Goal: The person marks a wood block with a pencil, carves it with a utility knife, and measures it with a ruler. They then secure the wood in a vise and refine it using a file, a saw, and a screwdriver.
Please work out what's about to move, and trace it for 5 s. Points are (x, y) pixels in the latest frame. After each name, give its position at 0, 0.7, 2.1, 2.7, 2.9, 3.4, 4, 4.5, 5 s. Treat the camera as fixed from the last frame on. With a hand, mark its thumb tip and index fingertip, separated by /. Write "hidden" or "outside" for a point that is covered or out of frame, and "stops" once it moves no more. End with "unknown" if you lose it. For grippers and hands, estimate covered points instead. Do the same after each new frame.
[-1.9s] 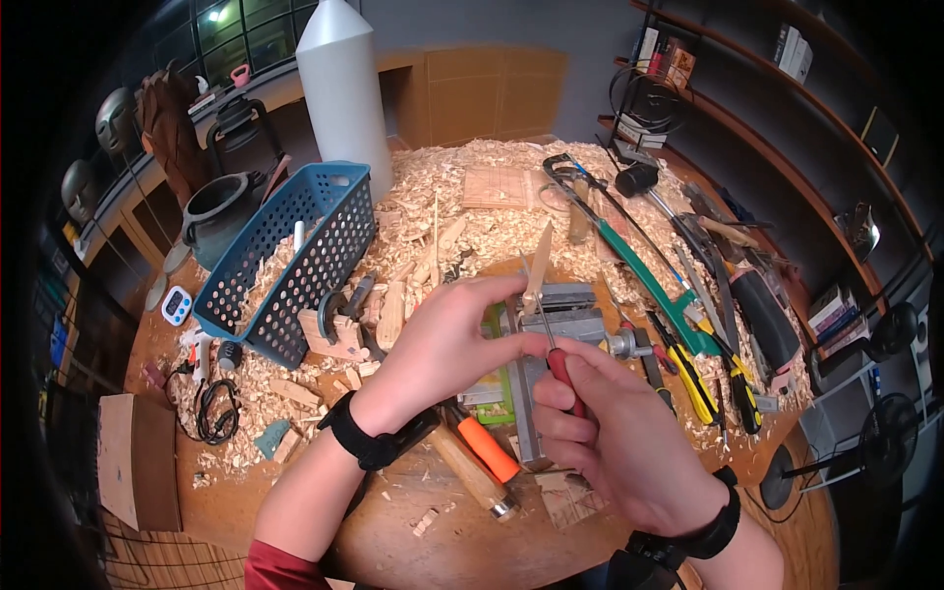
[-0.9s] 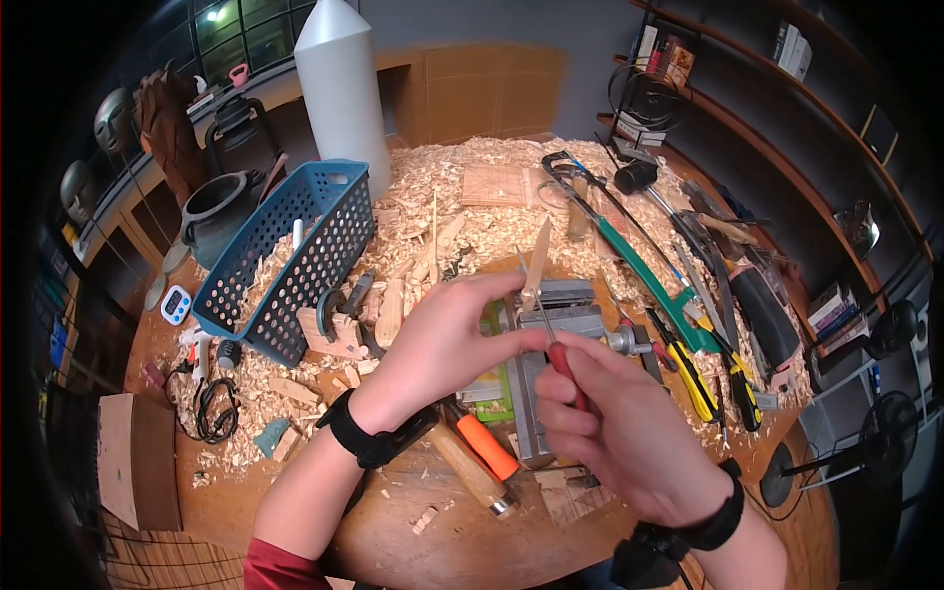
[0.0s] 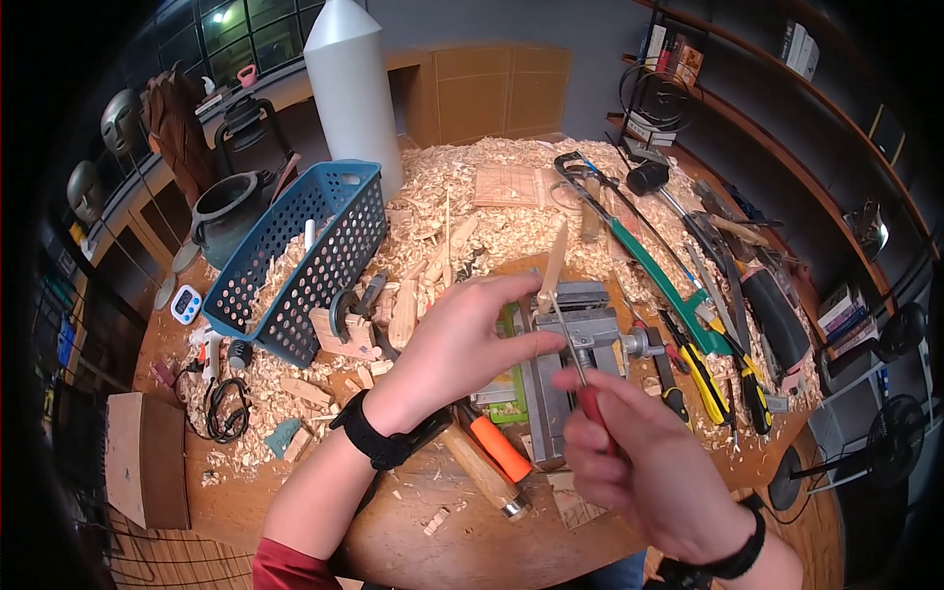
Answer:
red-handled needle file: (583, 381) (573, 370) (569, 361) (568, 351) (574, 361) (567, 351) (568, 341) (580, 363) (582, 354)
right hand: (597, 397)/(555, 385) (591, 383)/(551, 372) (581, 375)/(541, 363) (583, 368)/(542, 357) (587, 370)/(546, 365) (575, 372)/(534, 358) (575, 354)/(535, 343) (594, 374)/(553, 372) (596, 360)/(562, 363)

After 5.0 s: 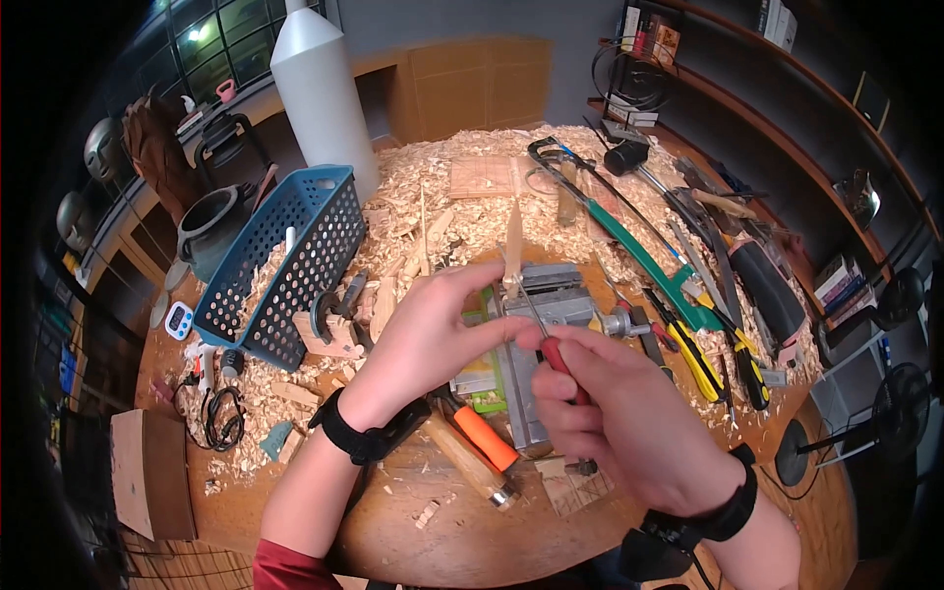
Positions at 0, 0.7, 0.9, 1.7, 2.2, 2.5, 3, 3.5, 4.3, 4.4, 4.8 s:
red-handled needle file: (546, 335) (534, 323) (547, 353) (540, 351) (542, 343) (539, 338) (548, 345) (551, 348) (705, 377) (706, 382) (592, 369)
left hand: (524, 331)/(525, 268) (517, 327)/(523, 267) (513, 323)/(519, 259) (519, 329)/(515, 268) (524, 327)/(505, 270) (526, 328)/(507, 273) (527, 335)/(510, 279) (527, 328)/(508, 275) (525, 328)/(517, 274) (530, 330)/(520, 278) (524, 332)/(517, 266)
right hand: (561, 340)/(526, 346) (548, 333)/(513, 338) (562, 368)/(525, 366) (537, 368)/(558, 370) (541, 369)/(560, 369) (531, 360)/(556, 360) (541, 368)/(560, 362) (547, 371)/(559, 357) (711, 388)/(698, 401) (712, 392)/(699, 403) (594, 384)/(614, 389)

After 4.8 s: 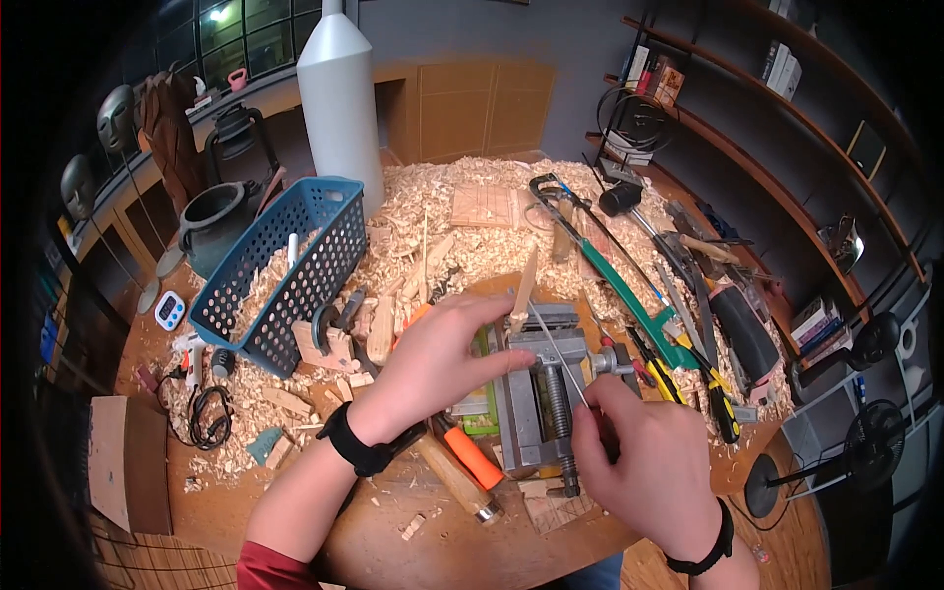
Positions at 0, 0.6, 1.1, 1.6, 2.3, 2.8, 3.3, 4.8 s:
red-handled needle file: (584, 400) (562, 384) (534, 371) (541, 381) (545, 376) (537, 358) (547, 381) (546, 371)
right hand: (585, 413)/(603, 418) (562, 405)/(584, 416) (530, 388)/(547, 396) (538, 413)/(558, 418) (541, 406)/(558, 411) (538, 386)/(552, 391) (544, 399)/(559, 401) (544, 399)/(560, 398)

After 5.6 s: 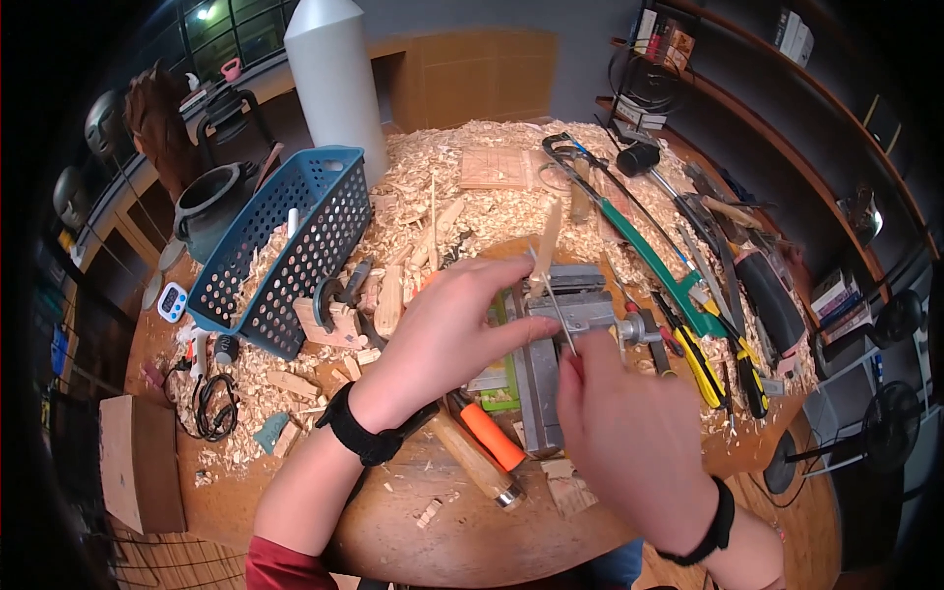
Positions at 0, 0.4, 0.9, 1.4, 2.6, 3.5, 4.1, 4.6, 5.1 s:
red-handled needle file: (572, 350) (580, 370) (565, 336) (587, 369) (565, 342) stops
right hand: (563, 370)/(581, 370) (567, 389)/(586, 386) (560, 363)/(575, 358) (579, 388)/(592, 383) (560, 378)/(582, 385) (568, 374)/(583, 376) stops

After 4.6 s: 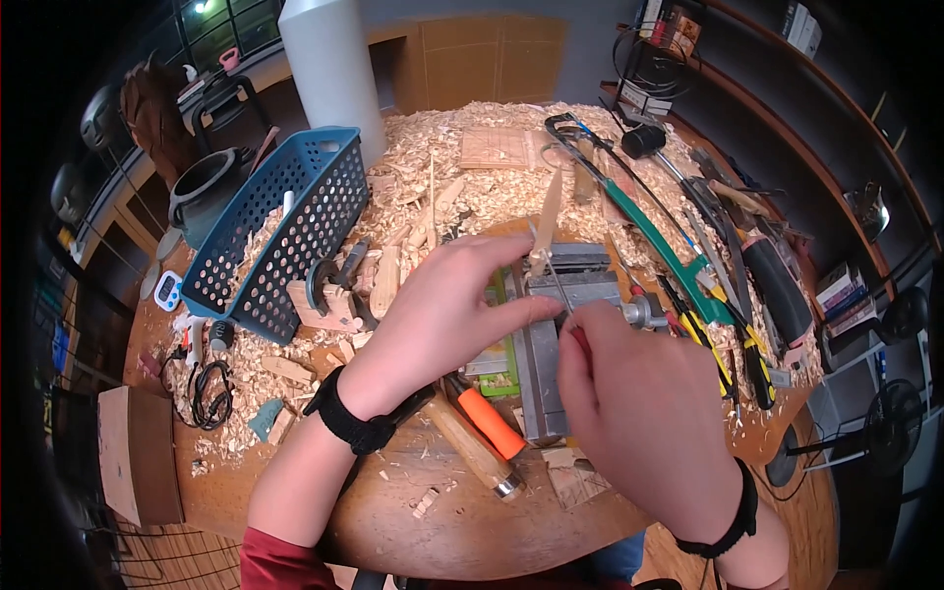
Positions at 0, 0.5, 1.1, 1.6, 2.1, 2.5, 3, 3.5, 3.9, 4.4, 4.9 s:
red-handled needle file: (572, 317) (571, 324) (568, 316) (564, 317) (573, 346) (563, 316) (584, 339) (573, 318) (587, 340) (570, 305) (635, 403)
right hand: (577, 352)/(590, 354) (573, 354)/(585, 356) (575, 357)/(591, 362) (564, 362)/(587, 368) (571, 376)/(588, 381) (566, 356)/(585, 365) (586, 359)/(597, 362) (577, 348)/(592, 354) (582, 356)/(597, 362) (576, 329)/(587, 333) (633, 432)/(649, 433)

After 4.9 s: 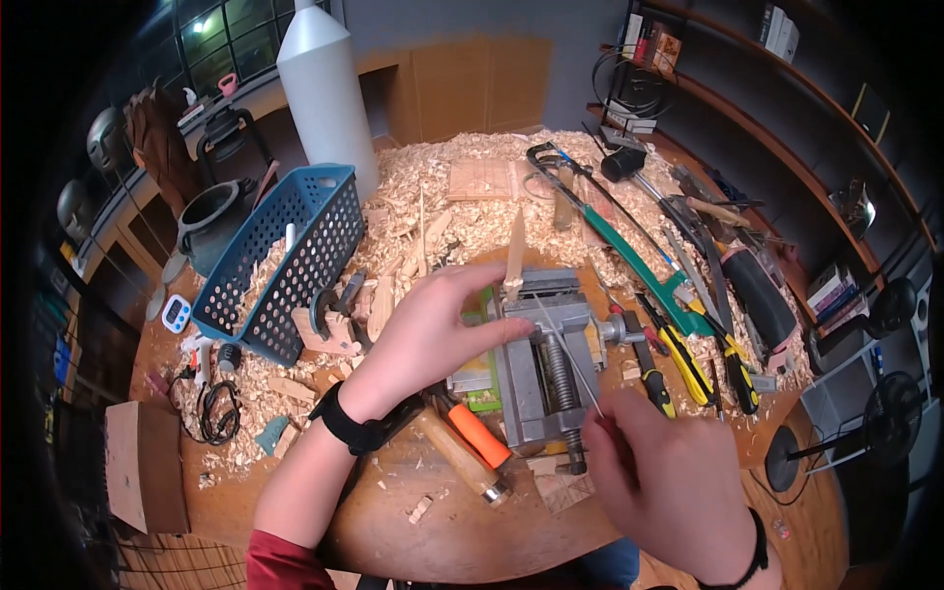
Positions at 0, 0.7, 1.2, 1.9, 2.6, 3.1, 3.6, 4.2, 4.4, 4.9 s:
red-handled needle file: (599, 409) (669, 360) (656, 369) (646, 378) (625, 373) (625, 373) (625, 373) hidden hidden hidden
yellow-handled paintbrush: (733, 348) (733, 348) (733, 348) (733, 348) (740, 354) hidden hidden (576, 313) (606, 289) (653, 253)
left hand: (519, 331)/(519, 271) (466, 311)/(461, 272) (477, 315)/(480, 251) (461, 314)/(460, 294) (420, 367)/(419, 328) (478, 323)/(474, 277) (467, 308)/(469, 262) (433, 319)/(432, 279) stops
right hand: (595, 433)/(610, 433) (681, 373)/(682, 374) (666, 386)/(670, 386) (657, 392)/(661, 385) (735, 379)/(734, 358) (732, 344)/(732, 330) (770, 328)/(761, 311) (576, 343)/(554, 315) (614, 300)/(601, 285) (672, 247)/(665, 236)

